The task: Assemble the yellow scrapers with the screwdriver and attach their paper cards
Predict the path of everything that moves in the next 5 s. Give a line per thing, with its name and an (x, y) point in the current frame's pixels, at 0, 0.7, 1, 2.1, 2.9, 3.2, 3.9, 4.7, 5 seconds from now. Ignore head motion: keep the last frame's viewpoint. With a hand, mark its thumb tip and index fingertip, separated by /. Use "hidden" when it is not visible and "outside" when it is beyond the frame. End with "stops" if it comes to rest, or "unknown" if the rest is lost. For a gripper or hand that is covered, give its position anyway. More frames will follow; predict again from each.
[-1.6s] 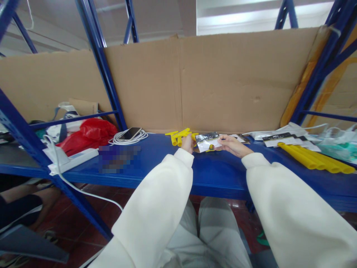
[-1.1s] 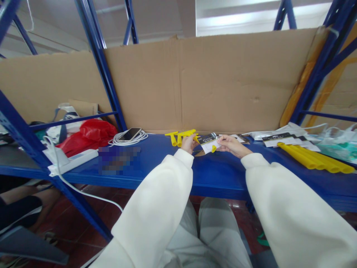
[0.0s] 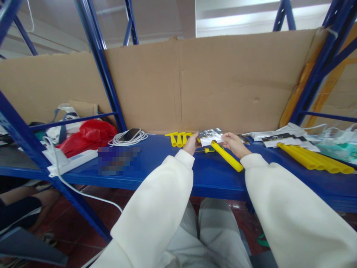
yellow scraper: (225, 155) (224, 161) (224, 161) (224, 154) (244, 145) (259, 151) hidden hidden hidden
black and white paper card: (210, 137) (210, 147) (210, 147) (207, 142) (245, 127) (265, 135) (267, 137) (269, 139) (269, 139)
left hand: (199, 132)/(203, 134) (200, 144)/(203, 137) (199, 143)/(201, 137) (196, 139)/(198, 135) (200, 141)/(199, 133) (199, 141)/(201, 134) (201, 143)/(204, 136) (202, 144)/(206, 142) (196, 146)/(198, 142)
right hand: (218, 136)/(223, 137) (216, 139)/(220, 139) (216, 141)/(220, 139) (214, 148)/(209, 146) (242, 135)/(239, 131) (259, 142)/(257, 138) unknown

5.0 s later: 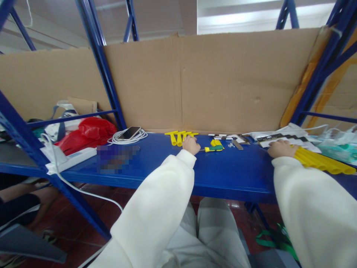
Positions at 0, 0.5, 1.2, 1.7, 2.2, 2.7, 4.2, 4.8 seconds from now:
yellow scraper: (191, 135) (193, 139) (193, 139) (196, 139) (199, 141) hidden (203, 143) (203, 144)
right hand: (271, 145)/(268, 145) (269, 146)/(264, 145) (270, 146)/(265, 145) (270, 146)/(265, 145) (269, 146)/(264, 146) (241, 133)/(237, 132) (227, 140)/(223, 138) (234, 142)/(244, 143)

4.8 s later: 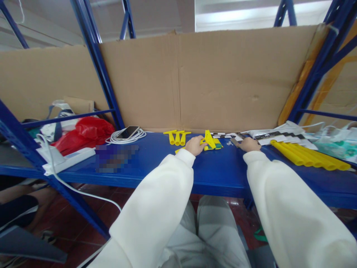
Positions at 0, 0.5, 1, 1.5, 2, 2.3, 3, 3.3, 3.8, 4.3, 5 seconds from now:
metal scraper blade: (235, 142) (235, 142) (235, 142) (235, 142) (216, 130) (209, 135) (210, 136) (211, 137) (211, 138) (211, 140) (218, 143)
left hand: (206, 144)/(204, 141) (206, 144)/(204, 141) (206, 144)/(204, 141) (206, 144)/(204, 141) (206, 144)/(205, 141) (205, 143)/(204, 140) (205, 143)/(204, 141) (205, 143)/(205, 134) (205, 144)/(209, 137) (205, 145)/(210, 139) (209, 147)/(217, 141)
right hand: (232, 140)/(242, 141) (233, 142)/(240, 142) (231, 141)/(239, 142) (231, 139)/(240, 140) (221, 134)/(220, 136) (214, 140)/(215, 142) (214, 142)/(215, 145) (213, 143)/(215, 145) (211, 141)/(214, 144) (210, 145)/(215, 147) (214, 137)/(216, 140)

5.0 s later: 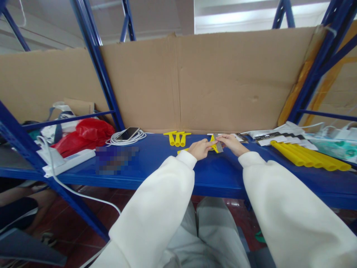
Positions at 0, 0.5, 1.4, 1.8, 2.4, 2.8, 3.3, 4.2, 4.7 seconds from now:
yellow clamp plate: hidden hidden (218, 143) (219, 143) (222, 134) (226, 138) (223, 135) (221, 134) (211, 139)
left hand: (209, 148)/(217, 142) (210, 148)/(217, 142) (204, 144)/(208, 138) (205, 145)/(209, 139) (208, 146)/(213, 140) (209, 147)/(214, 142) (206, 147)/(210, 141) (205, 147)/(209, 140) (207, 148)/(208, 135)
right hand: (214, 138)/(216, 141) (215, 137)/(217, 141) (220, 144)/(220, 146) (222, 146)/(222, 149) (229, 134)/(227, 136) (231, 132)/(228, 132) (222, 135)/(225, 134) (219, 136)/(220, 135) (211, 139)/(214, 142)

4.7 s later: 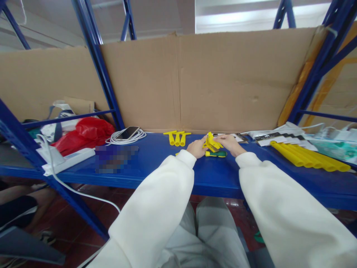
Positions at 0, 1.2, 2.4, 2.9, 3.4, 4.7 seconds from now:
metal scraper blade: hidden hidden (216, 143) (216, 145) hidden (212, 134)
left hand: (207, 148)/(208, 135) (207, 148)/(207, 135) (207, 148)/(213, 143) (207, 150)/(212, 145) (209, 150)/(214, 146) (206, 145)/(209, 135)
right hand: (211, 138)/(214, 142) (210, 141)/(214, 139) (229, 147)/(227, 147) unknown

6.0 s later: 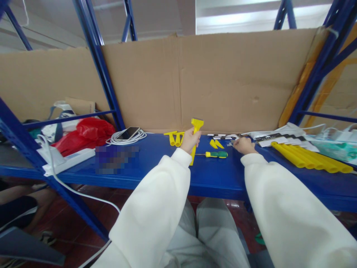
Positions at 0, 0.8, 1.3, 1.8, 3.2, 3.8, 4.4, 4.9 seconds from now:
yellow scraper: (195, 140) (198, 152) (198, 152) (198, 152) (196, 151) stops
yellow clamp plate: (197, 123) (204, 137) (204, 137) (205, 137) (201, 135) (196, 135) (199, 137) (199, 137)
green and yellow screwdriver: (214, 154) (214, 154) (214, 154) (214, 154) (214, 154) (213, 148) (224, 133) (224, 132)
left hand: (201, 133)/(201, 133) (207, 145)/(206, 144) (207, 146)/(206, 144) (208, 146)/(207, 144) (204, 142)/(202, 140) (201, 141)/(198, 139) (202, 144)/(201, 142) (202, 144)/(201, 142)
right hand: (235, 145)/(233, 147) (234, 146)/(231, 147) (234, 148)/(230, 148) (215, 139)/(214, 141) (213, 137)/(213, 136) (214, 150)/(215, 147) (226, 124)/(230, 129) (226, 124)/(232, 129)

